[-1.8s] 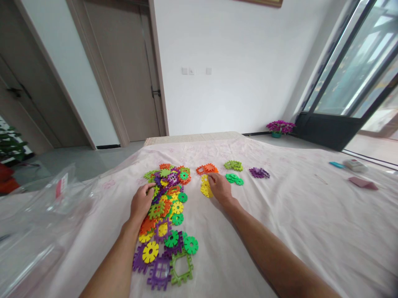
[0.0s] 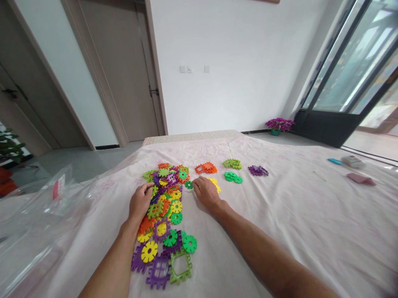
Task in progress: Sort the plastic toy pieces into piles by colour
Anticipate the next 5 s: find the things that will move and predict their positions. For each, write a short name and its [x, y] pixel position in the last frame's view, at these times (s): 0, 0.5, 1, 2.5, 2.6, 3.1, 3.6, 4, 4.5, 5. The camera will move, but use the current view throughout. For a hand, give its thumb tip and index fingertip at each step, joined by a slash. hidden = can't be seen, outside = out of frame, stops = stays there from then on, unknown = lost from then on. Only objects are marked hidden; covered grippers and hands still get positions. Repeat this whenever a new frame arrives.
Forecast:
green plastic flower disc: [189, 185] [223, 171] hidden [230, 175] [230, 175] [230, 175] [230, 175] [230, 175] hidden hidden
yellow plastic flower disc: [177, 207] [177, 207] [177, 207] [197, 182] [202, 179] [206, 182] [206, 182] [206, 182] hidden hidden
green plastic flower disc: hidden hidden hidden [177, 204] [177, 204] [177, 204] [177, 204] [180, 203] [214, 174] [229, 172]
right hand: [194, 184]/[194, 187] [229, 171]/[227, 174] [222, 171]/[219, 171] [200, 181]/[200, 182] [205, 178]/[205, 179] [192, 192]/[188, 190] [179, 209]/[176, 201] [183, 203]/[182, 200] [217, 172]/[216, 172] [231, 169]/[229, 167]

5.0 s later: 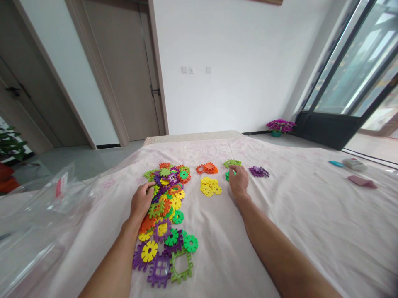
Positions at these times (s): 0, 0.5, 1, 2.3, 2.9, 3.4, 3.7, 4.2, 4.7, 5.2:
green plastic flower disc: [178, 217] [178, 217] [177, 216] [228, 174] [232, 174] stops
yellow plastic flower disc: [180, 195] [180, 195] [180, 195] [180, 195] [180, 195] [182, 195] [191, 188] [206, 180] [208, 181] [209, 182]
right hand: [232, 170]/[230, 167] [190, 196]/[188, 196] [177, 223]/[179, 211] [224, 170]/[221, 169] [185, 203]/[184, 193] [182, 200]/[179, 194] [191, 189]/[189, 189] [209, 175]/[205, 174] [192, 190]/[188, 190] [182, 203]/[181, 197]

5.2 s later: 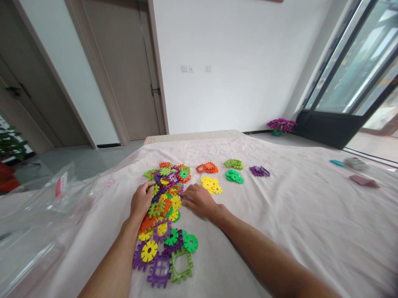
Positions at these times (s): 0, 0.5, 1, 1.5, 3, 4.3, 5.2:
yellow plastic flower disc: [176, 202] [176, 202] [176, 201] [196, 184] [206, 180] stops
right hand: [182, 203]/[181, 197] [177, 208]/[176, 197] [180, 202]/[180, 200] [199, 180]/[200, 186] [190, 195]/[188, 197] [190, 195]/[188, 197] [181, 204]/[174, 196]

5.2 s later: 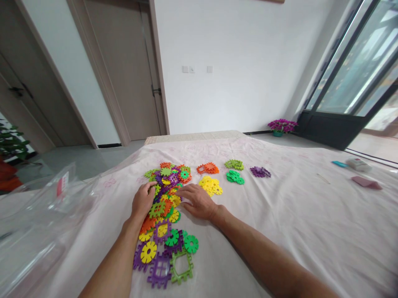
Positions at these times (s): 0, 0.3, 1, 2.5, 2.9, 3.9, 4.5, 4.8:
orange plastic gear: [167, 206] [166, 207] [177, 192] [210, 165] stops
lime green plastic gear: [157, 209] [157, 209] [164, 194] [168, 200] [174, 195] hidden [228, 163] [228, 163]
yellow plastic flower disc: [175, 200] [175, 200] [175, 200] [175, 200] [175, 200] [175, 200] [187, 201] [188, 200]
left hand: [153, 187]/[157, 183] [153, 188]/[156, 183] [153, 188]/[157, 183] [160, 188]/[159, 183] stops
right hand: [182, 204]/[175, 196] [174, 212]/[162, 205] [185, 193]/[179, 189] [176, 207]/[168, 194] [179, 197]/[174, 193] unknown

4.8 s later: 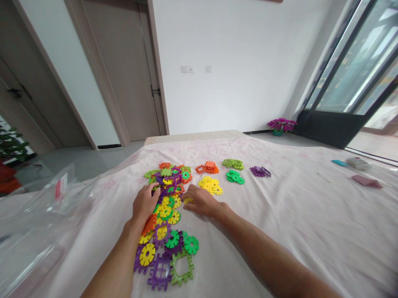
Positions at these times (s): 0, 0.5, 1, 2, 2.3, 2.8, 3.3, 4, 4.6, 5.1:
yellow plastic flower disc: [188, 200] [202, 183] [206, 181] [206, 181] hidden hidden hidden hidden hidden hidden
green plastic flower disc: [172, 239] [172, 239] [172, 239] [181, 200] [183, 199] [224, 171] [234, 174] stops
lime green square frame piece: [182, 267] [182, 267] [182, 267] [173, 206] [175, 207] [175, 207] [175, 207] [175, 206] [222, 165] [228, 162]
yellow plastic flower disc: [147, 254] [147, 254] [146, 257] [140, 224] stops
purple square window piece: [160, 272] [160, 272] [160, 272] [163, 215] stops
purple square frame piece: [162, 233] [162, 233] [161, 221] [159, 203] stops
purple toothed square piece: [140, 264] [140, 264] [139, 268] [137, 232] stops
left hand: [158, 188]/[158, 185] [158, 188]/[158, 184] [175, 214]/[175, 196] [149, 186]/[150, 181] [145, 194]/[146, 188] [146, 194]/[145, 188] stops
right hand: [185, 208]/[181, 200] [201, 183]/[197, 181] [190, 196]/[185, 196] [184, 203]/[181, 194] [185, 200]/[185, 196] [227, 169]/[225, 169] [207, 178]/[203, 178] [179, 210]/[176, 205] [226, 165]/[224, 171] [221, 169]/[219, 166]

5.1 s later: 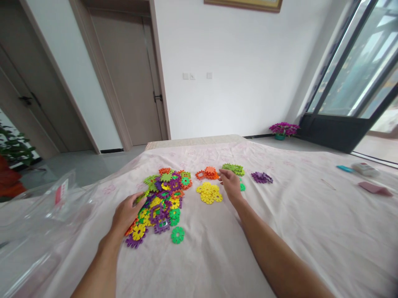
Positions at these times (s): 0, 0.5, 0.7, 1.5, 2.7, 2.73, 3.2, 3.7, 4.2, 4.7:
green plastic flower disc: [175, 214] [175, 214] [175, 215] [213, 179] [233, 180] stops
orange square frame piece: [178, 194] [178, 194] [178, 194] [178, 194] [180, 196] [182, 195] [198, 178] [202, 175] [207, 172] [207, 172]
right hand: [220, 175]/[219, 171] [181, 215]/[176, 212] [176, 222]/[171, 213] [215, 176]/[213, 176] [183, 200]/[180, 198] [184, 200]/[181, 199] [204, 180]/[200, 181] unknown

